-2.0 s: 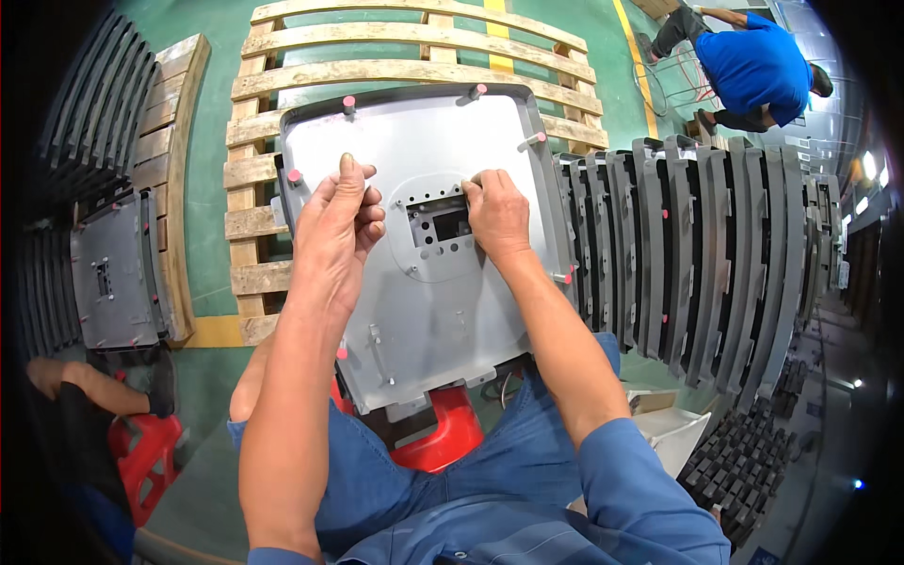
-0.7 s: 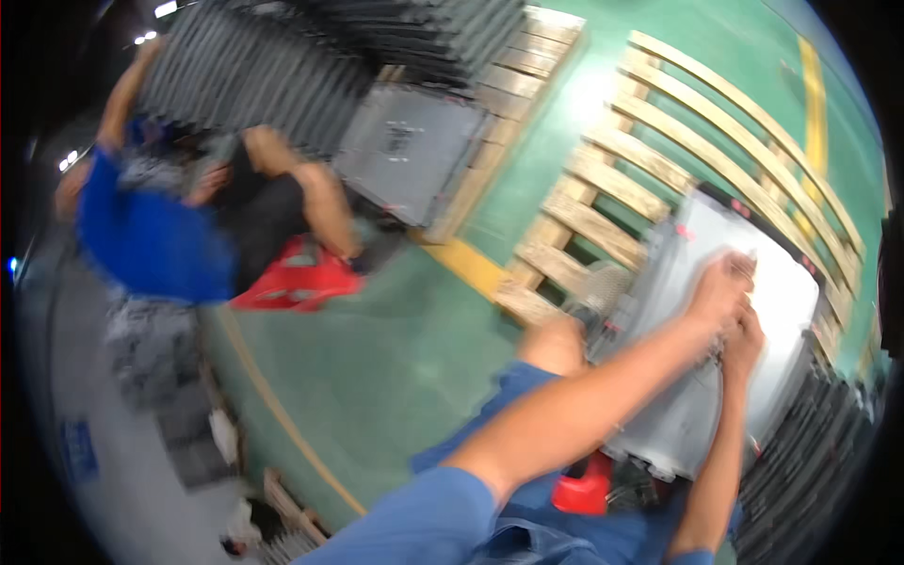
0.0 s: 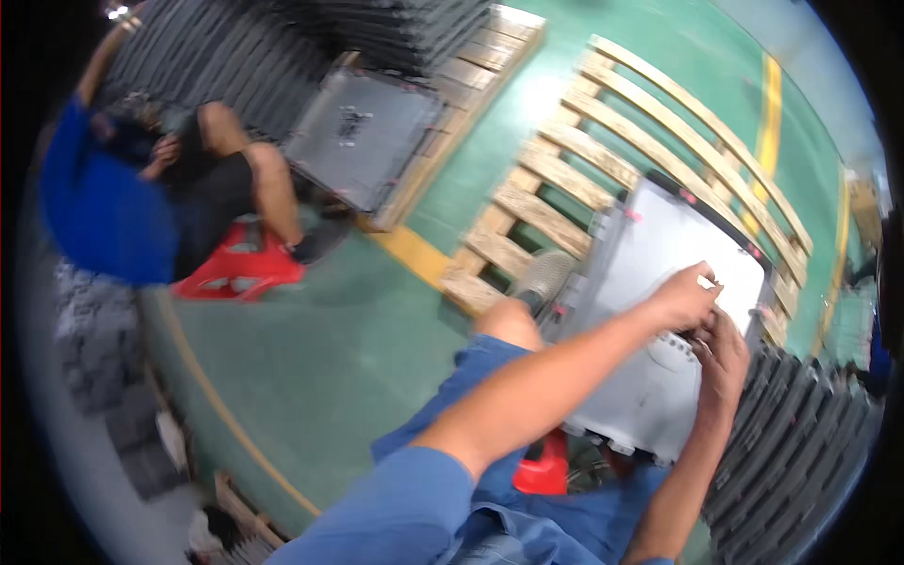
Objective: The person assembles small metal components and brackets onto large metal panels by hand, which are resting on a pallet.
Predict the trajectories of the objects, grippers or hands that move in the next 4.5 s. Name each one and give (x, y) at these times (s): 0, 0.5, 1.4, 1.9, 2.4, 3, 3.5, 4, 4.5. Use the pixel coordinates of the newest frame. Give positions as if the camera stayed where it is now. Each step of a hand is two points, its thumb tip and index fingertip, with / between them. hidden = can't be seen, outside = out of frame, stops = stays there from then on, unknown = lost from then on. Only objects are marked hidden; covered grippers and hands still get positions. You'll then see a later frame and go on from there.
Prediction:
small silver metal cap: hidden (722, 342) (693, 361) stops
left hand: (724, 288)/(718, 288) (719, 305)/(711, 313) (716, 269)/(696, 288) (703, 276)/(696, 291) (727, 297)/(722, 321) (659, 364)/(653, 357) (603, 427)/(606, 415) (528, 422)/(529, 410) (540, 430)/(547, 414)
right hand: (721, 315)/(712, 307) (722, 346)/(718, 343) (693, 362)/(695, 365) (697, 362)/(706, 364) (729, 316)/(726, 306) (679, 361)/(669, 346) (648, 466)/(647, 459) (599, 466)/(599, 460) (608, 448)/(604, 446)

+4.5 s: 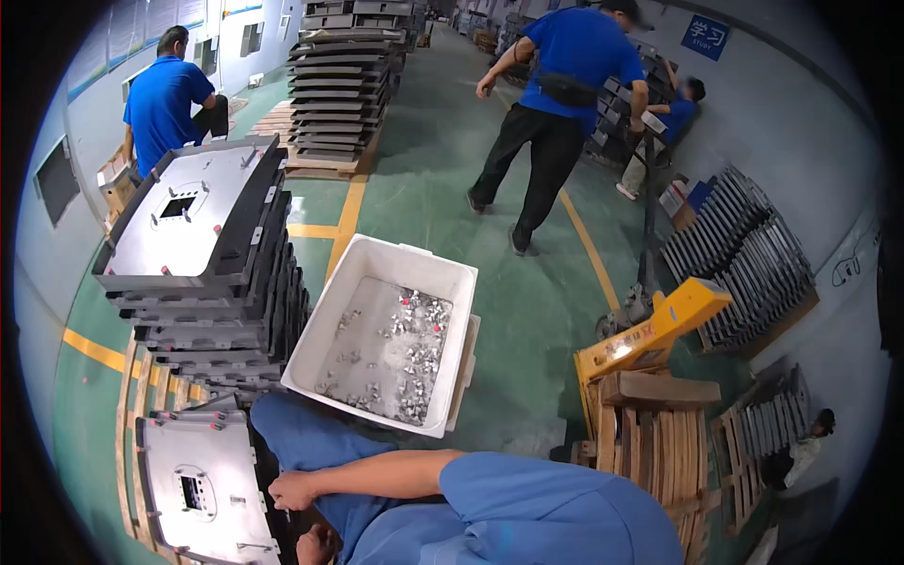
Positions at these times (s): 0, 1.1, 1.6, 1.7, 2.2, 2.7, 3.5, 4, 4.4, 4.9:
small silver metal cap: hidden hidden hidden hidden hidden (211, 539) (211, 505) stops
left hand: (334, 531)/(324, 531) (332, 531)/(323, 529) (336, 531)/(325, 526) (334, 523)/(326, 519) (339, 522)/(331, 517) (222, 541)/(220, 537) (193, 554)/(194, 552) (192, 552)/(193, 549) (202, 544)/(202, 543) (223, 548)/(221, 547)
right hand: (279, 508)/(287, 504) (289, 507)/(299, 501) (293, 511)/(296, 500) (295, 503)/(301, 492) (293, 488)/(302, 478) (300, 518)/(308, 514) (210, 502)/(215, 500) (220, 509)/(218, 504) (226, 512)/(223, 512) (224, 513)/(223, 512)

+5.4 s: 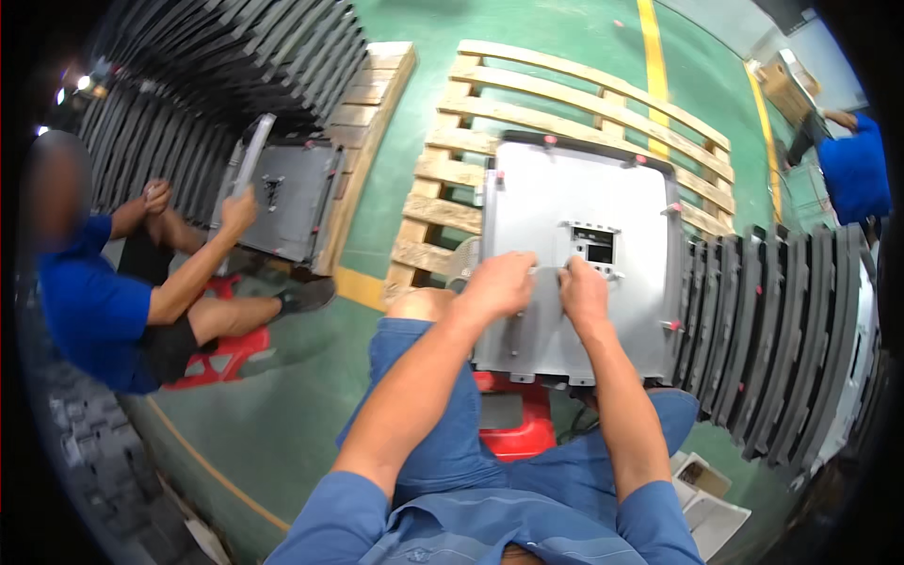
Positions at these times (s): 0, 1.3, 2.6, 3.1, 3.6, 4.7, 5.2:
left hand: (527, 279)/(529, 265) (549, 294)/(553, 284) (516, 265)/(517, 250) (511, 272)/(510, 257) (545, 285)/(534, 264) (540, 405)/(550, 398) (553, 398)/(566, 384)
right hand: (562, 272)/(569, 272) (570, 273)/(581, 274) (572, 294)/(579, 293) (547, 269)/(559, 266) (575, 292)/(586, 286) (604, 380)/(605, 374) (610, 281)/(613, 278)

